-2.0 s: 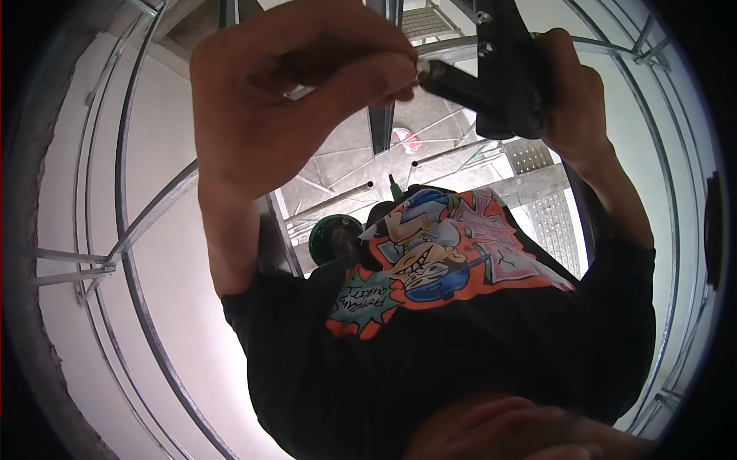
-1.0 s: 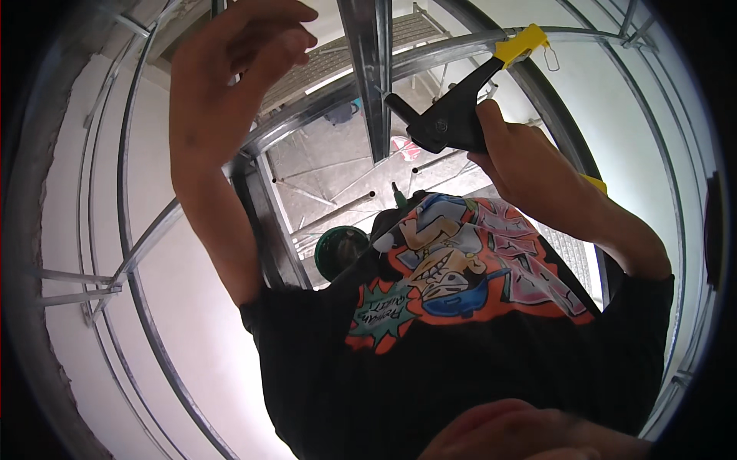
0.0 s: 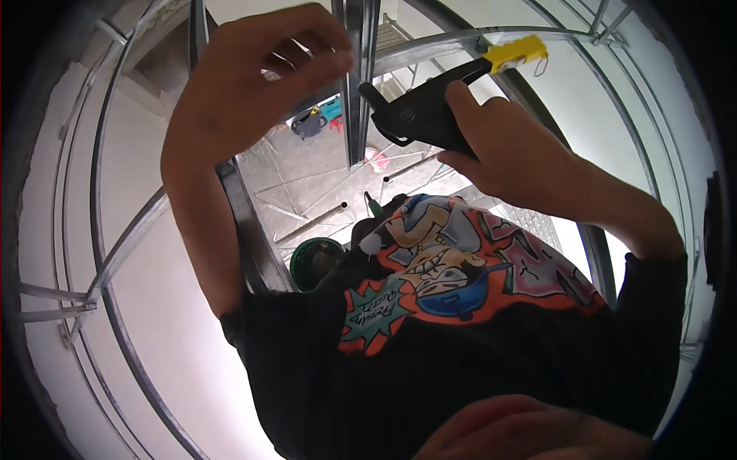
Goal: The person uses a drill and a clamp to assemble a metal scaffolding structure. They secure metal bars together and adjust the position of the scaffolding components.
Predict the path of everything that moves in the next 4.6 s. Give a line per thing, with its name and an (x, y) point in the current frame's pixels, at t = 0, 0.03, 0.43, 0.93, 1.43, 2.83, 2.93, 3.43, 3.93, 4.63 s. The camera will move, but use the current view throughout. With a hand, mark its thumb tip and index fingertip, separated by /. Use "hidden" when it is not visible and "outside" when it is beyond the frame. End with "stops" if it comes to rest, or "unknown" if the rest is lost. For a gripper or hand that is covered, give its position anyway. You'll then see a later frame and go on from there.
black hand riveter with yellow grips: (432, 113) (431, 115) (427, 91) (442, 97) (424, 92) (470, 155) (466, 158) (478, 159) stops
left hand: (343, 68)/(345, 47) (344, 78)/(348, 58) (340, 105)/(338, 84) (358, 69)/(343, 60) (349, 66)/(330, 59) (143, 137)/(146, 122) (190, 128)/(191, 114) (223, 128)/(226, 121) (210, 135)/(221, 101) (221, 141)/(214, 124)
right hand: (455, 156)/(461, 113) (452, 159)/(459, 117) (479, 113)/(457, 82) (502, 129)/(471, 81) (472, 111)/(447, 73) (484, 176)/(478, 148) (484, 178)/(478, 154) (494, 180)/(480, 150) (490, 182)/(478, 153) (490, 182)/(477, 156)

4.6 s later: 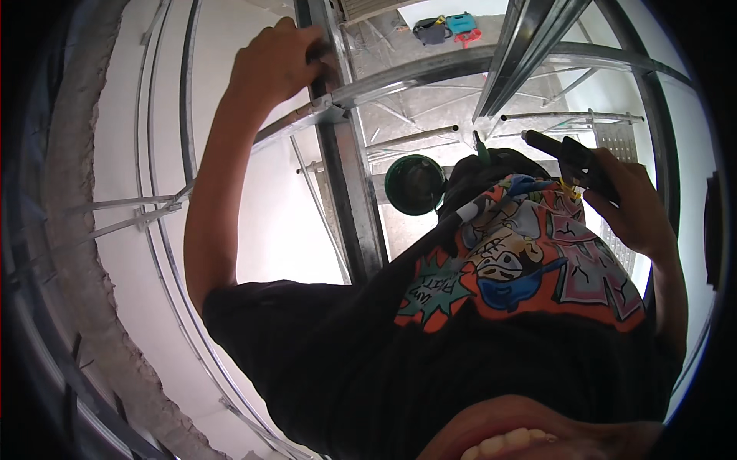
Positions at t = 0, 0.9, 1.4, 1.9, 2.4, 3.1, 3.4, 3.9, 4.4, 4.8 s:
black hand riveter with yellow grips: (583, 167) (579, 182) (580, 192) (568, 195) (574, 219) (579, 225) (583, 218) (569, 203) (561, 157) (550, 131)
silver blind rivet: hidden hidden hidden (346, 231) (453, 240) (431, 273) (443, 241) (487, 171) (492, 87) (504, 53)
left hand: (314, 67)/(307, 49) (305, 73)/(297, 51) (313, 71)/(313, 59) (306, 207)/(266, 198) (415, 209)/(424, 197) (428, 268)/(426, 257) (446, 243)/(446, 207) (474, 158)/(525, 133) (437, 64)/outside (509, 23)/outside
right hand: (590, 196)/(588, 160) (586, 216)/(584, 176) (585, 223)/(583, 187) (567, 241)/(566, 183) (564, 261)/(568, 195) (568, 267)/(576, 200) (567, 259)/(580, 195) (557, 246)/(563, 187) (546, 198)/(537, 146) (530, 158)/(521, 103)

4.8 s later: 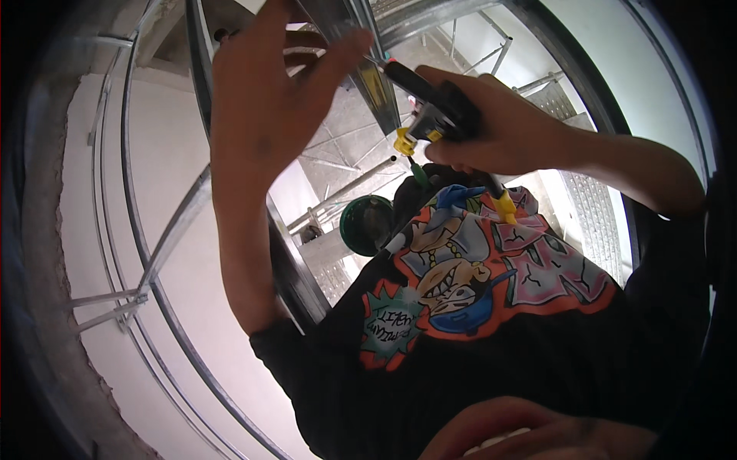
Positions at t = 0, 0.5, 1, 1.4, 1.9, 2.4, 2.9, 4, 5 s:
black hand riveter with yellow grips: (449, 117) (415, 93) (408, 88) (411, 87) (409, 87) (399, 80) (397, 68) (373, 103) (361, 91)
left hand: (354, 29)/outside (301, 29)/(291, 24) (298, 24)/(287, 16) (308, 23)/(292, 17) (306, 25)/(291, 21) (291, 16)/(288, 9) (294, 16)/(292, 11) (264, 81)/(262, 74) (277, 82)/(265, 64)
right hand: (438, 152)/(412, 104) (409, 131)/(386, 80) (389, 118)/(382, 82) (394, 116)/(384, 80) (388, 115)/(381, 78) (353, 105)/(388, 91) (369, 95)/(395, 71) (339, 104)/(361, 88) (338, 122)/(356, 109)

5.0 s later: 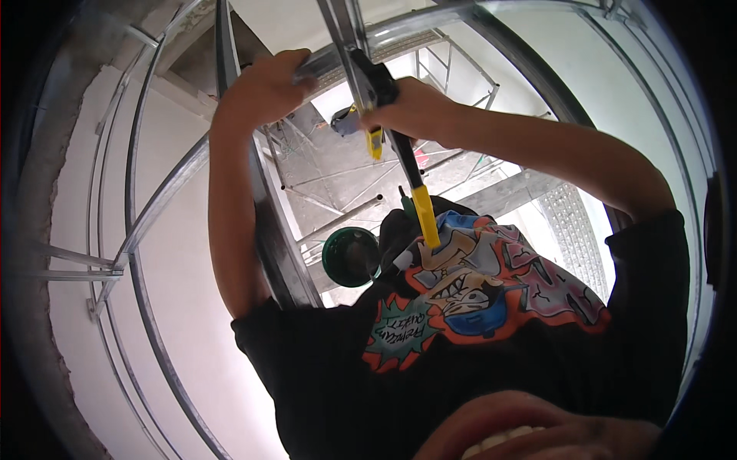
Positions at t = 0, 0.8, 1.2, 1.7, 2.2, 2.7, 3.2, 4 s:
black hand riveter with yellow grips: (387, 103) (460, 131) (461, 119) (454, 127) (445, 122) (447, 123) (459, 115) (449, 128)
left hand: (313, 82)/(303, 65) (430, 202)/(399, 166) (487, 232)/(422, 164) (461, 208)/(423, 152) (463, 215)/(417, 142) (461, 226)/(411, 143) (475, 214)/(441, 166) (427, 178)/(409, 134)
right hand: (363, 127)/(378, 121) (448, 155)/(430, 135) (433, 122)/(432, 128) (421, 169)/(426, 157) (425, 169)/(420, 140) (430, 172)/(431, 145) (433, 155)/(440, 135) (438, 192)/(437, 167)

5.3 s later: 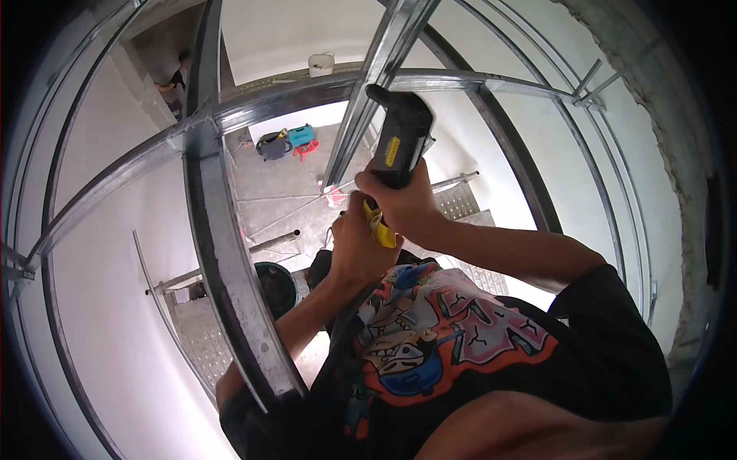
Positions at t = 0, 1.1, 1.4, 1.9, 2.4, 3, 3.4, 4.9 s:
black hand riveter with yellow grips: (396, 149) (246, 265) (223, 285) (237, 336) (159, 324) hidden hidden (35, 283)
left hand: (401, 231)/(368, 184) (289, 272)/(287, 288) (275, 300)/(274, 319) (253, 319)/(248, 308) (194, 357)/(192, 361) unknown
right hand: (358, 180)/(366, 175) (344, 241)/(334, 233) (325, 266)/(327, 266) (340, 262)/(336, 262) (344, 249)/(343, 241) (343, 248)/(345, 237) (353, 249)/(356, 241) (353, 252)/(361, 241)

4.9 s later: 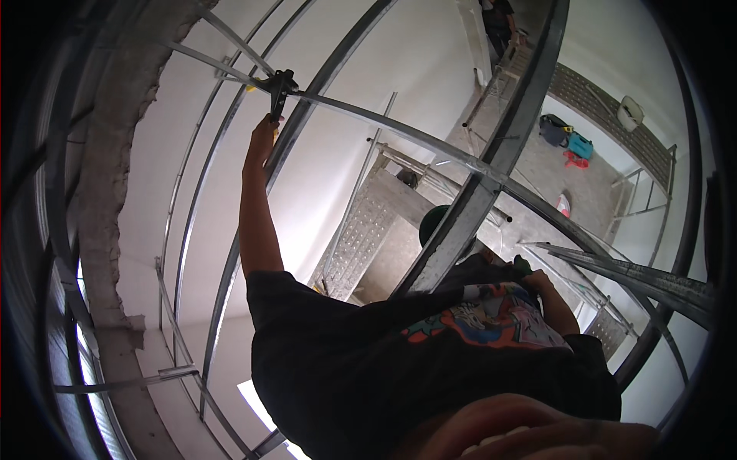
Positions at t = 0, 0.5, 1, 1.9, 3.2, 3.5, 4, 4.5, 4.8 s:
black hand riveter with yellow grips: (278, 94) (274, 100) (261, 84) (264, 86) (278, 106) stops
green electric drill: (521, 268) (517, 271) (519, 270) (526, 265) (564, 316) (547, 340) (536, 322) (526, 321) (530, 318)
left hand: (276, 122)/(278, 120) (275, 113)/(278, 117) (259, 92)/(263, 103) (284, 96)/(267, 97) (509, 117)/(474, 116) (502, 123)/(472, 107) (507, 122)/(479, 106) (496, 109)/(467, 95) (504, 108)/(475, 95)
right hand: (520, 281)/(532, 280) (518, 284)/(530, 282) (518, 280)/(530, 280) (524, 277)/(533, 278) (535, 336)/(546, 330) (517, 359)/(540, 351) (501, 353)/(536, 345) stops

